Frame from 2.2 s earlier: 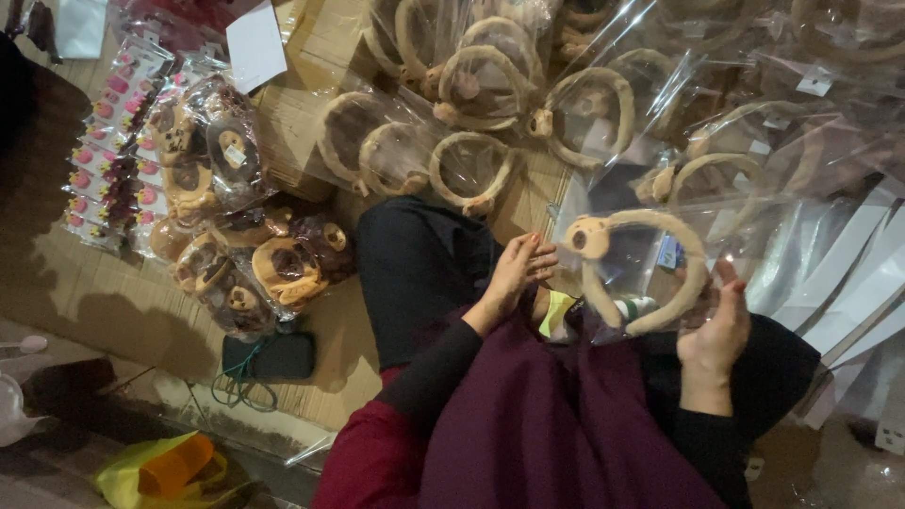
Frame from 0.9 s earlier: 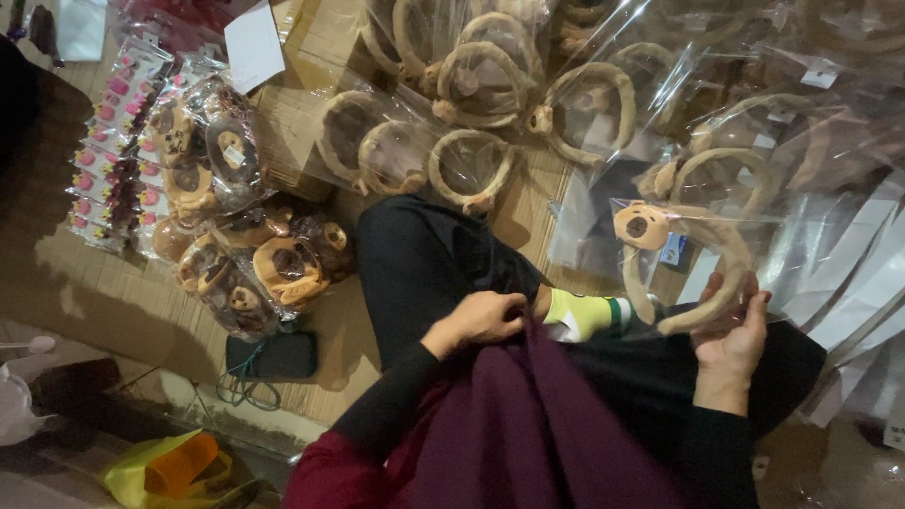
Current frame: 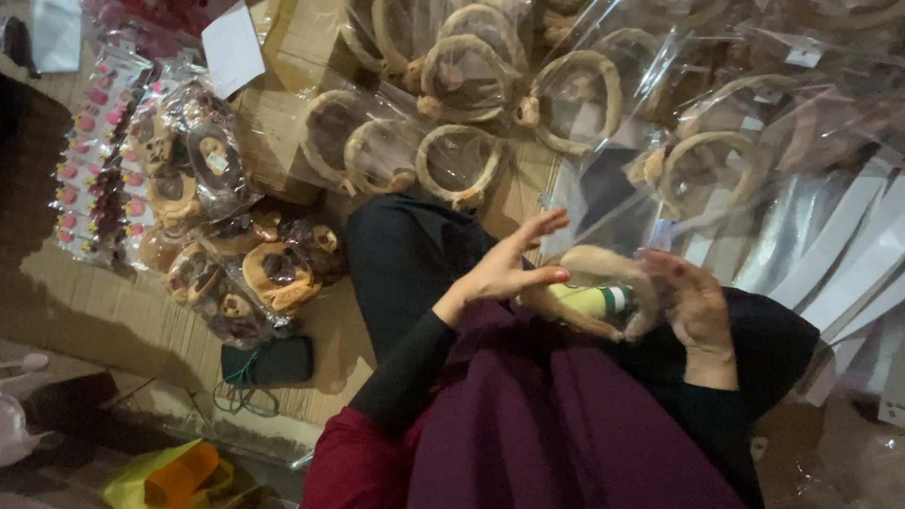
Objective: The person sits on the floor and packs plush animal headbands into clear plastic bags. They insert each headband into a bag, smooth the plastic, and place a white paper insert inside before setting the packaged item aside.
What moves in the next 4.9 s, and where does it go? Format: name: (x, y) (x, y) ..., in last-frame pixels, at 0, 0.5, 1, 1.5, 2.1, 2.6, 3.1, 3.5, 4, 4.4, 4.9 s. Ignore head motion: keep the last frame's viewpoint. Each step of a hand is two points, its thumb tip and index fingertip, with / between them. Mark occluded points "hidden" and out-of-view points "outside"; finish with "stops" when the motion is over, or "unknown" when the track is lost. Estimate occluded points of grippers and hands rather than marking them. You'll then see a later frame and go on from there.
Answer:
bagged tan plush animal headband: (594, 290) (578, 297) (469, 163) (496, 183) stops
long white paper strip: hidden hidden hidden hidden outside outside (712, 187) (532, 215) (540, 214) stops
left hand: (563, 274)/(562, 211) (538, 224)/(568, 232) (400, 183)/(411, 164) (483, 229)/(451, 200) (531, 280)/(530, 242) (529, 290)/(531, 256) (547, 273)/(553, 256) (555, 259)/(571, 241) (558, 256)/(564, 241) (556, 252)/(561, 240) (567, 262)/(563, 246)
right hand: (673, 264)/(655, 255) (659, 263)/(639, 254) (726, 287)/(714, 273) (811, 276)/(819, 272) (803, 283)/(841, 286) (892, 334)/outside (707, 311)/(731, 296) (585, 312)/(581, 297) (592, 305)/(588, 299) (595, 306)/(591, 297) (578, 308)/(584, 286)

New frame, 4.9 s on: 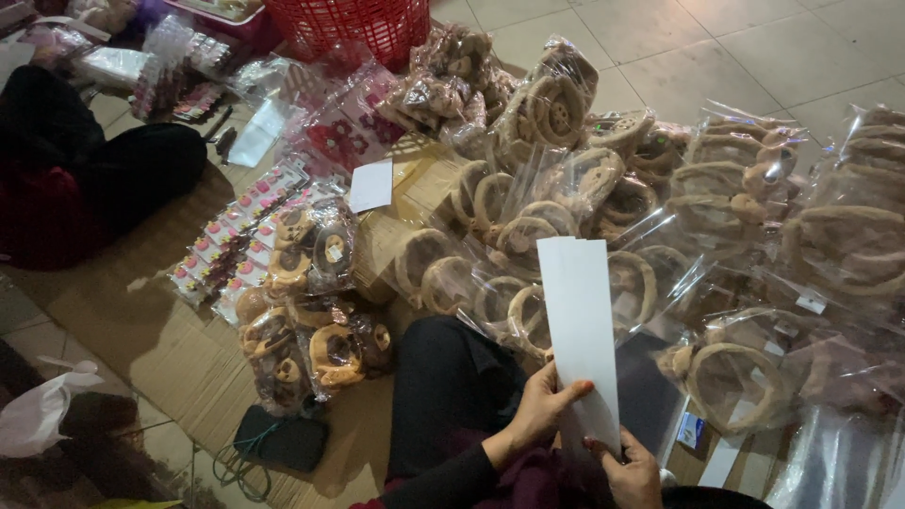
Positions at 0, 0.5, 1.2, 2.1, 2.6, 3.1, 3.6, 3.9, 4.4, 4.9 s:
long white paper strip: (568, 346) (569, 342) (551, 334) (544, 332) (544, 332) (535, 326) (537, 331) (537, 328) (528, 326) (530, 329)
bunch of white paper strips: hidden (595, 338) (651, 351) (795, 378) (849, 434) outside stops
left hand: (587, 383)/(585, 370) (578, 373)/(583, 363) (561, 356)/(563, 351) (552, 347)/(560, 353) (550, 346)/(559, 351) (545, 325)/(553, 332) (517, 304)/(519, 293) (502, 301)/(508, 284) (496, 305)/(503, 284) (493, 305)/(503, 285)
right hand: (590, 440)/(598, 423) (608, 437)/(617, 418) (638, 433)/(640, 424) (764, 452)/(807, 448) unknown

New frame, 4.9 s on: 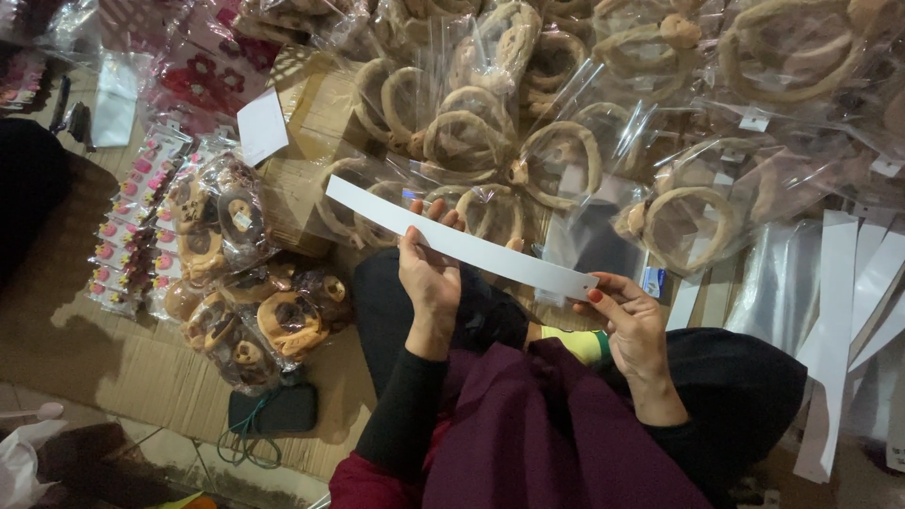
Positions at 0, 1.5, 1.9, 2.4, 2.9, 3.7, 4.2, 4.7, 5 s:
long white paper strip: (458, 243) (595, 345) (564, 322) (533, 273) (491, 302) (533, 276) (532, 241) (548, 206) (547, 204)
small metal and red stapler: hidden hidden hidden hidden hidden hidden (614, 308) (646, 309) (655, 288)
left hand: (411, 230)/(419, 204) (604, 362)/(615, 317) (611, 389)/(628, 380) (511, 307)/(530, 308) (497, 307)/(519, 304) (533, 279)/(561, 282) (536, 235)/(561, 237) (551, 197)/(576, 198) (549, 193)/(574, 196)
right hand: (592, 294)/(595, 279) (686, 390)/(661, 378) (625, 395)/(613, 383) (637, 287)/(638, 269) (547, 263)/(547, 234) (559, 275)/(560, 255) (617, 275)/(601, 272) (657, 277)/(630, 281) (651, 277)/(637, 270)

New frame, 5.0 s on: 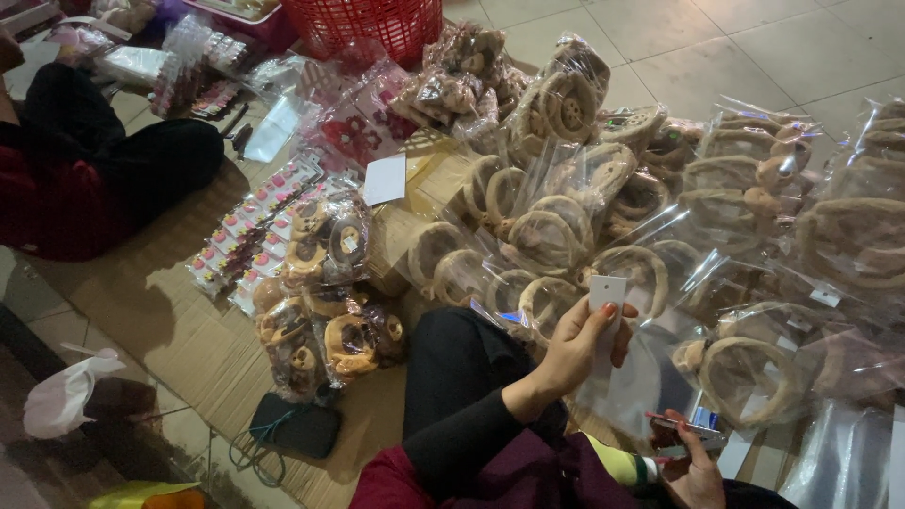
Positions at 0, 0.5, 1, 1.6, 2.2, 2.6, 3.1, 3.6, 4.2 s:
long white paper strip: (605, 314) (606, 303) (644, 306) (673, 303) (674, 303) (680, 303) (681, 302) (708, 318) (746, 327)
small metal and red stapler: (684, 436) (710, 420) (773, 295) (698, 254) (691, 253) (685, 255) (687, 252) (772, 232) outside
left hand: (610, 305)/(630, 314) (612, 299)/(631, 302) (645, 311)/(664, 321) (659, 314)/(681, 325) (660, 316)/(678, 330) (666, 320)/(676, 343) (670, 326)/(680, 343) (672, 363)/(678, 361) (655, 403)/(656, 401)
right hand: (683, 423)/(669, 412) (705, 441)/(707, 406) (769, 278)/(767, 272) (689, 237)/(691, 259) (675, 240)/(681, 265) (657, 235)/(661, 267) (663, 240)/(665, 270) (754, 219)/(741, 240) outside

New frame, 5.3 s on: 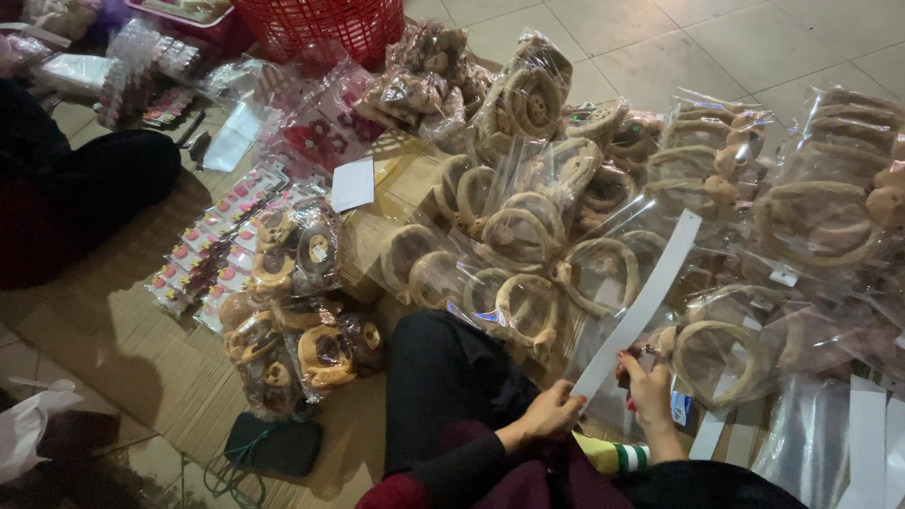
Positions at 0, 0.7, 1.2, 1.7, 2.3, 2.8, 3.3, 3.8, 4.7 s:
bagged tan plush animal headband: (527, 307) (527, 307) (522, 298) (563, 307) (567, 413) (568, 410) (502, 302) (536, 305) (536, 305)
long white paper strip: (643, 307) (624, 318) stops
small metal and red stapler: (636, 368) (638, 384) (645, 429) (662, 402) (678, 397) (682, 421) (737, 451) (739, 463) (747, 463)
left hand: (583, 396)/(579, 393) (494, 332)/(466, 318) (486, 310)/(466, 308) (494, 267)/(495, 270) (556, 336)/(566, 339) (540, 331)/(552, 337) (454, 297)/(451, 290) (474, 247)/(451, 225) (509, 200)/(509, 205)
right hand: (622, 354)/(621, 363) (621, 370)/(630, 359) (629, 405)/(630, 396) (638, 380)/(635, 373) (650, 379)/(650, 366) (659, 399)/(664, 390) (730, 422)/(739, 415) (760, 433)/(756, 422) (747, 437)/(742, 426)

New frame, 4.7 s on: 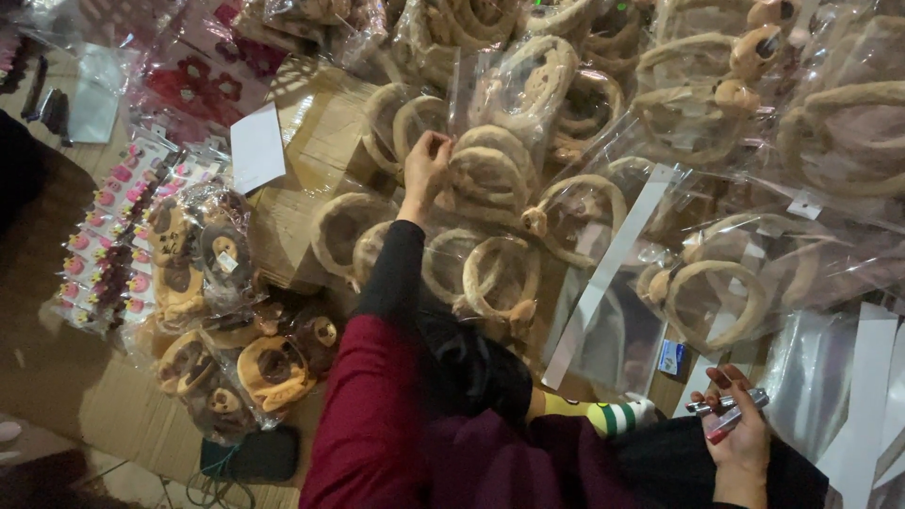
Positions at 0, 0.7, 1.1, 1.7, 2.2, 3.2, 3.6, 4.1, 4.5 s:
bagged tan plush animal headband: (485, 181) (544, 254) (564, 385) (556, 406) (572, 383) (578, 361) (566, 394) (555, 384) (556, 380)
small metal and red stapler: (730, 409) (706, 405) (680, 382) (675, 392) (695, 368) (711, 371) (709, 373) (681, 362) (682, 357)
left hand: (449, 142)/(450, 148) (462, 168)/(471, 169) (519, 298)/(523, 298) (536, 323)/(541, 330) (523, 320)/(553, 301) (539, 339)/(559, 298) (538, 326)/(547, 308) (550, 313)/(552, 299) (552, 315)/(556, 304)
right hand: (732, 382)/(727, 369) (691, 378)/(687, 368) (646, 358)/(649, 343) (644, 370)/(645, 360) (665, 359)/(669, 345) (663, 369)/(689, 335) (665, 371)/(667, 356) (653, 360)/(654, 346) (654, 354)/(655, 342)

